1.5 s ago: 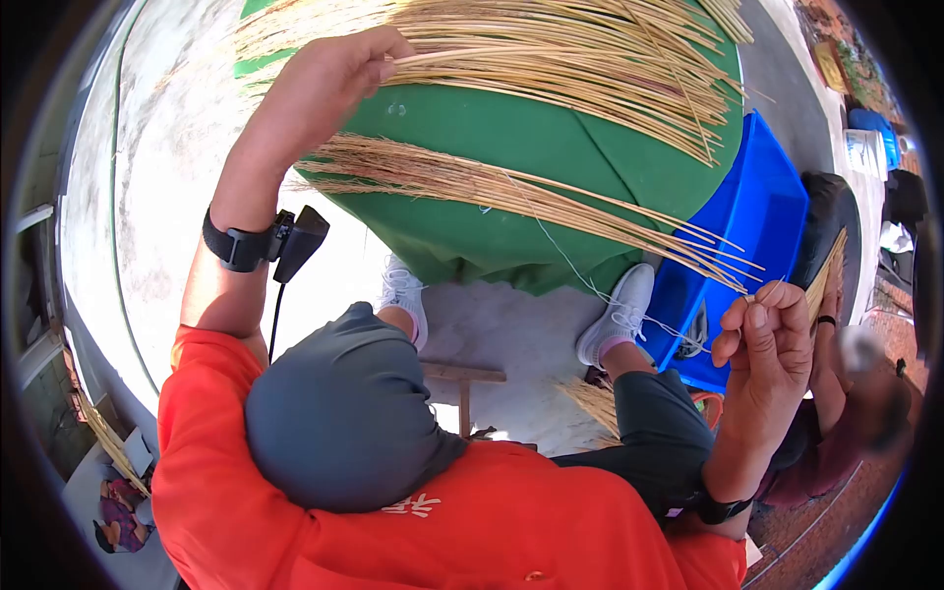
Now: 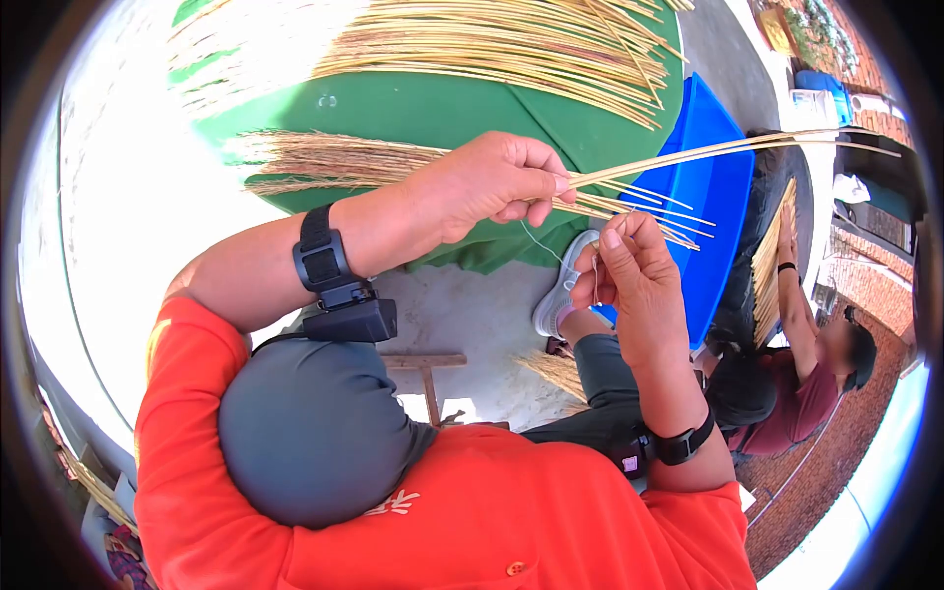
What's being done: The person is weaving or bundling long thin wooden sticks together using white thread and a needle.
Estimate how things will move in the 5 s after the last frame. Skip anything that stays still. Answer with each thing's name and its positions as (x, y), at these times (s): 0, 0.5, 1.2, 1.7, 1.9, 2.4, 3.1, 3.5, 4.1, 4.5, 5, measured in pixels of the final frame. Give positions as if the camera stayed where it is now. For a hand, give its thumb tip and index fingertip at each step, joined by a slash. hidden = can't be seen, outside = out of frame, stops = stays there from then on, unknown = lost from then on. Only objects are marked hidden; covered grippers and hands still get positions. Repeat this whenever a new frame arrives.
small bunch of thin straw sticks: (627, 168) (632, 177) (629, 175) (623, 170) (620, 169) (622, 171) (629, 185) (635, 205) (623, 167) (589, 224) (591, 235)
needle with white thread: (596, 265) (584, 254) (590, 221) (584, 218) (583, 218) (582, 215) (587, 216) (591, 220) (576, 180) (586, 229) (595, 234)
left hand: (569, 182)/(570, 196) (569, 185)/(578, 197) (571, 183)/(575, 194) (569, 180)/(574, 194) (568, 180)/(572, 194) (567, 180)/(571, 196) (574, 187)/(579, 202) (577, 205)/(583, 216) (565, 167)/(571, 166) (571, 217)/(577, 213) (577, 232)/(564, 229)
right hand: (608, 229)/(606, 235) (591, 241)/(586, 242) (591, 239)/(583, 232) (587, 237)/(577, 230) (585, 236)/(576, 229) (584, 234)/(575, 228) (586, 232)/(577, 229) (591, 228)/(580, 235) (619, 228)/(646, 200) (595, 233)/(606, 219) (600, 227)/(614, 226)

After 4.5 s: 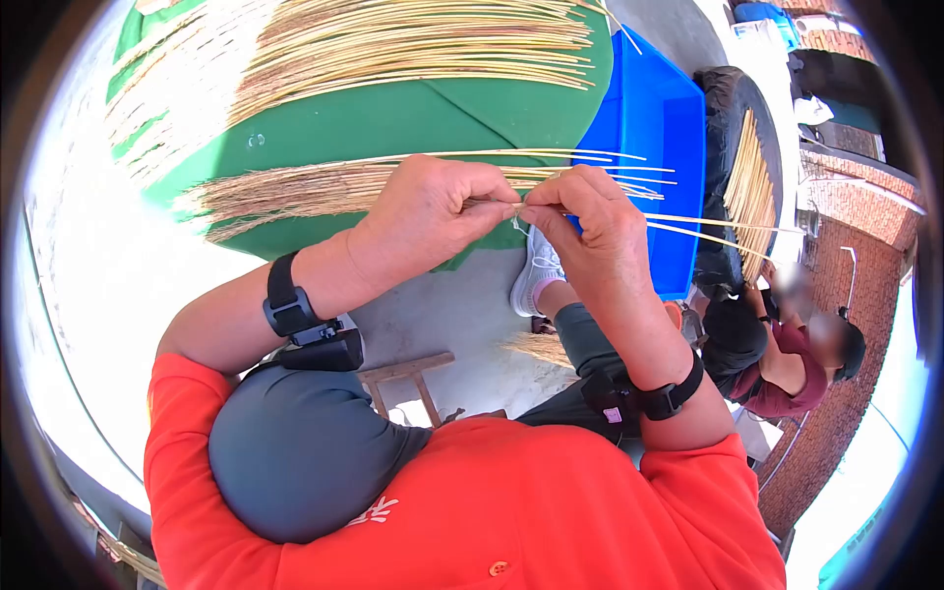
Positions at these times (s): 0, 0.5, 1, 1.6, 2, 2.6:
small bunch of thin straw sticks: (522, 206) (524, 218) (510, 181) (394, 147) (397, 154) hidden
needle with white thread: (519, 212) (527, 216) (707, 187) (880, 335) (869, 283) (823, 239)
left hand: (501, 204)/(508, 198) (511, 218)/(496, 218) (463, 184)/(466, 180) (356, 134)/(354, 136) (349, 141)/(346, 143) (343, 152)/(347, 137)
right hand: (530, 215)/(537, 198) (531, 208)/(545, 204) (733, 178)/(710, 169) (874, 343)/(852, 321) (868, 287)/(844, 262) (838, 236)/(812, 237)

